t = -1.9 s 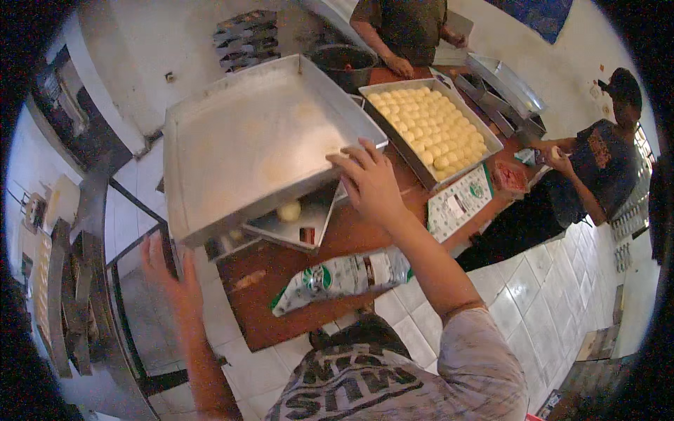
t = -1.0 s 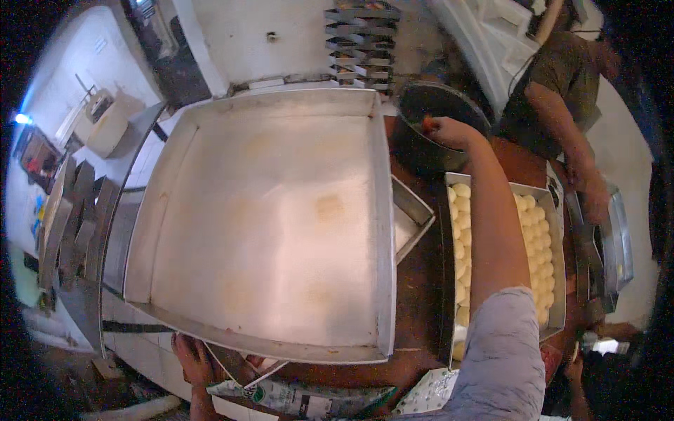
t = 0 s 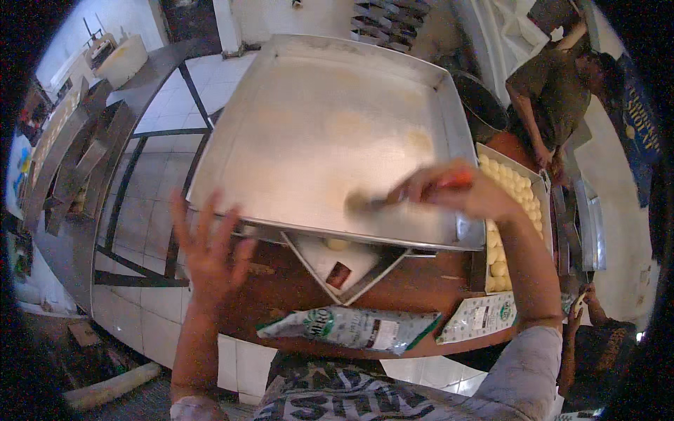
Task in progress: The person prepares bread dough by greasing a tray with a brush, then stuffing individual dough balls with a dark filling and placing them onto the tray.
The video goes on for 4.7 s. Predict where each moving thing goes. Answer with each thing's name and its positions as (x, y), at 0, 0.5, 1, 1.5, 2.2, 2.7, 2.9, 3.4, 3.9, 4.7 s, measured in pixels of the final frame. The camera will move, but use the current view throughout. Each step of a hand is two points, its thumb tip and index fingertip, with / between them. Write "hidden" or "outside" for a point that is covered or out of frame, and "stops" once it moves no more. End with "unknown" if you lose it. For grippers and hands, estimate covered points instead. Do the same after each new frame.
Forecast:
red-handled brush: (411, 193) (353, 66) (322, 173) (498, 106) (483, 113) stops
green and white piping bag: (353, 328) (353, 328) (353, 328) (353, 328) (353, 328) (352, 321) (358, 304) (350, 302) stops
dough ball: hidden hidden hidden hidden hidden hidden hidden (485, 274) (415, 354) (366, 341)
left hand: (245, 234)/(234, 207) (267, 242)/(273, 219) (262, 238)/(272, 214) (237, 232)/(232, 213) (236, 228)/(233, 210) (277, 313)/(288, 302) (293, 340)/(304, 330) (352, 339)/(365, 331) (424, 341)/(425, 320) (369, 331)/(374, 329)
right hand: (427, 202)/(418, 201) (350, 73)/(346, 72) (331, 186)/(323, 188) (495, 104)/(497, 101) (457, 234)/(467, 211) (351, 345)/(346, 319) (361, 327)/(359, 307) (480, 274)/(487, 272) (515, 303)/(513, 293) (545, 247)/(543, 241)

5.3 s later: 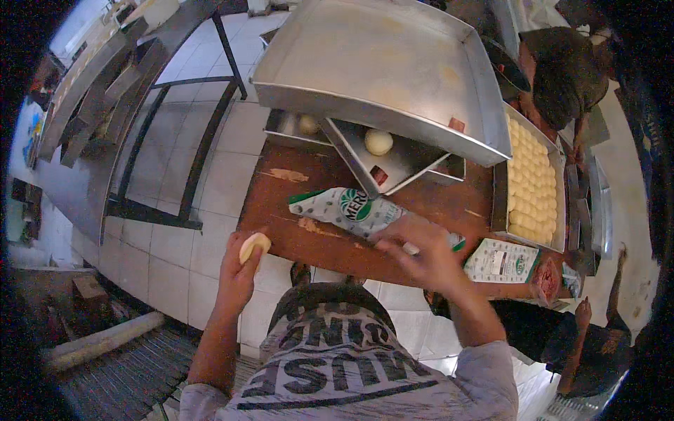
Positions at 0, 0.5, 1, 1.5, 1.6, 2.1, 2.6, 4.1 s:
green and white piping bag: (374, 216) (373, 217) (373, 219) (370, 218) (370, 218) (364, 223) (381, 234) (381, 234)
dough ball: (254, 247) (256, 244) (246, 232) (284, 207) (285, 206) (255, 207) (353, 227) (388, 217)
left hand: (261, 250)/(260, 235) (237, 238)/(252, 232) (243, 231)/(243, 221) (293, 221)/(287, 197) (294, 223)/(287, 197) (260, 240)/(250, 194) (352, 223)/(358, 199) (432, 251)/(419, 191)
right hand: (383, 247)/(382, 237) (366, 233)/(385, 197) (365, 246)/(371, 200) (342, 225)/(347, 192) (344, 224)/(348, 193) (336, 240)/(337, 192) (366, 254)/(367, 221) (418, 219)/(410, 211)

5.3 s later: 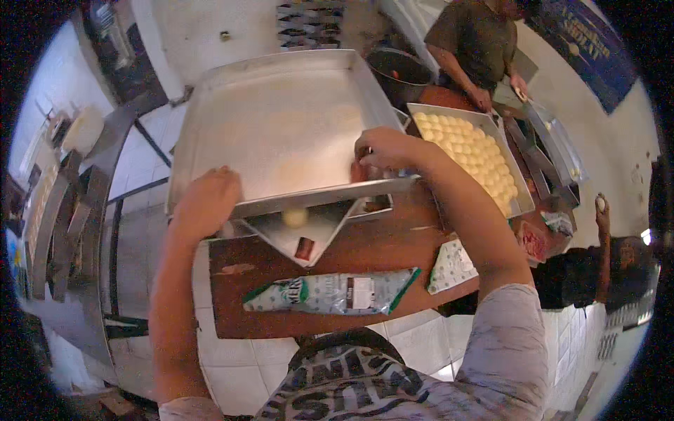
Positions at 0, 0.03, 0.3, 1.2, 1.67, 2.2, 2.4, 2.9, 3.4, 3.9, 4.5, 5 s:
green and white piping bag: (335, 293) (335, 293) (335, 293) (315, 295) (327, 286) (341, 280) (340, 283) (338, 285) (358, 290) stops
dough ball: (224, 206) (223, 204) (209, 189) (211, 180) stops
dough ball: hidden hidden hidden (249, 333) (223, 317) (262, 304) (267, 300) (246, 308) (295, 312) (319, 308) (285, 330) (304, 300)
small red-brown label: (359, 172) (365, 171) (339, 180) stops
left hand: (227, 185)/(222, 183) (228, 183)/(224, 183) (204, 182)/(202, 166) (254, 337)/(253, 326) (226, 318)/(220, 311) (268, 315)/(263, 300) (278, 313)/(268, 294) (256, 330)/(238, 302) (287, 316)/(284, 293) (315, 305)/(322, 292) (272, 302)/(298, 304) (330, 297)/(317, 258)
right hand: (359, 161)/(359, 157) (367, 168)/(368, 165) (445, 139)/(445, 132) (307, 319)/(287, 288) (302, 306)/(288, 273) (316, 297)/(302, 272) (315, 294)/(302, 275) (318, 298)/(296, 280) (311, 328)/(299, 313) (323, 309)/(315, 288) (305, 325)/(291, 314) (322, 291)/(316, 286)

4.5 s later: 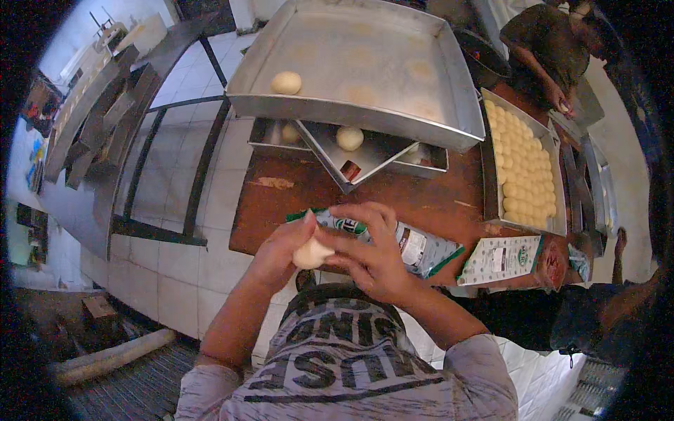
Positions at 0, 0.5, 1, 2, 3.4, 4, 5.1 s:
green and white piping bag: (390, 240) (390, 240) (390, 240) (390, 240) (384, 232) (384, 233) (407, 238)
dough ball: (312, 252) (351, 220) (371, 154) (367, 92) stops
dough ball: hidden hidden hidden (505, 182) (297, 242) (276, 226) (320, 234)
left hand: (311, 216)/(333, 230) (382, 221)/(378, 182) (353, 160)/(354, 121) (362, 94)/(362, 73) (302, 240)/(302, 228) (283, 237)/(278, 220) (314, 263)/(307, 214)
right hand: (337, 250)/(330, 231) (372, 215)/(366, 210) (375, 178)/(368, 125) (506, 183)/(508, 174) (354, 250)/(354, 222) (341, 234)/(351, 204) (333, 256)/(333, 207)

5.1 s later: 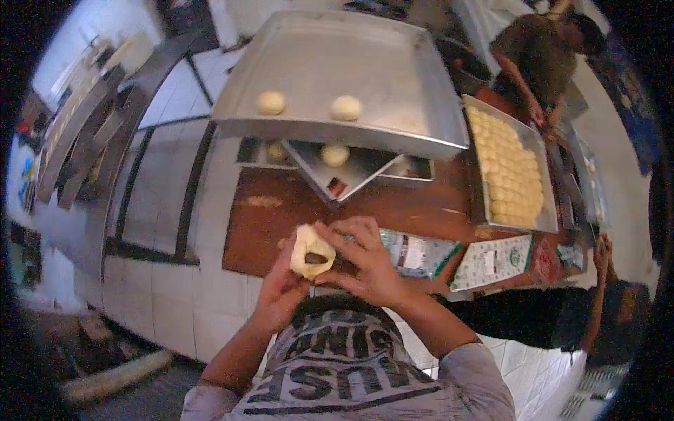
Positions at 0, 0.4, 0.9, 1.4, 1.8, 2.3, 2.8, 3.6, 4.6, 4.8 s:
dough ball: (312, 252) (348, 249) (316, 254) (331, 259) (382, 199) (460, 99) (412, 117) stops
dough ball: hidden hidden hidden hidden hidden hidden hidden hidden (493, 167) (483, 192)
left hand: (308, 281)/(297, 233) (346, 219)/(362, 230) (311, 226)/(328, 233) (332, 205)/(366, 217) (426, 205)/(413, 170) (435, 133)/(426, 86) (266, 137)/(258, 121) (413, 109)/(415, 100) (406, 140)/(410, 122) (371, 244)/(373, 211)
right hand: (326, 273)/(323, 226) (370, 274)/(364, 261) (338, 262)/(336, 247) (351, 274)/(340, 263) (422, 205)/(412, 198) (457, 117)/(468, 71) (426, 148)/(419, 127) (449, 220)/(454, 208) (495, 179)/(497, 169) (486, 211)/(489, 182)

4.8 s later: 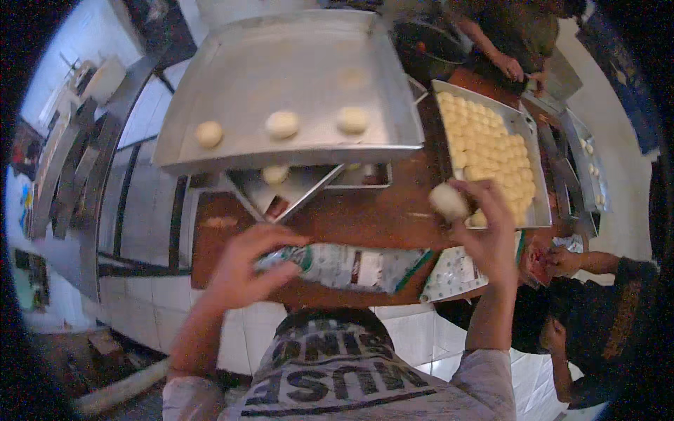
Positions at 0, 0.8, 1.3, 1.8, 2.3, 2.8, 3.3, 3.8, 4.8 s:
dough ball: (449, 201) (235, 264) (254, 263) (254, 258) (259, 270) (309, 275) (311, 281) (285, 304) (216, 12)
left hand: (304, 270)/(306, 234) (240, 263)/(236, 255) (254, 267)/(258, 254) (259, 277)/(252, 246) (265, 295)/(247, 249) (299, 247)/(316, 249) (305, 254)/(322, 261) (262, 221)/(328, 220) (155, 147)/(147, 128)
right hand: (454, 223)/(456, 188) (305, 274)/(300, 249) (289, 266)/(287, 240) (293, 266)/(294, 242) (275, 286)/(265, 253) (328, 277)/(326, 261) (321, 275)/(317, 258) (304, 313)/(300, 305) (202, 33)/outside

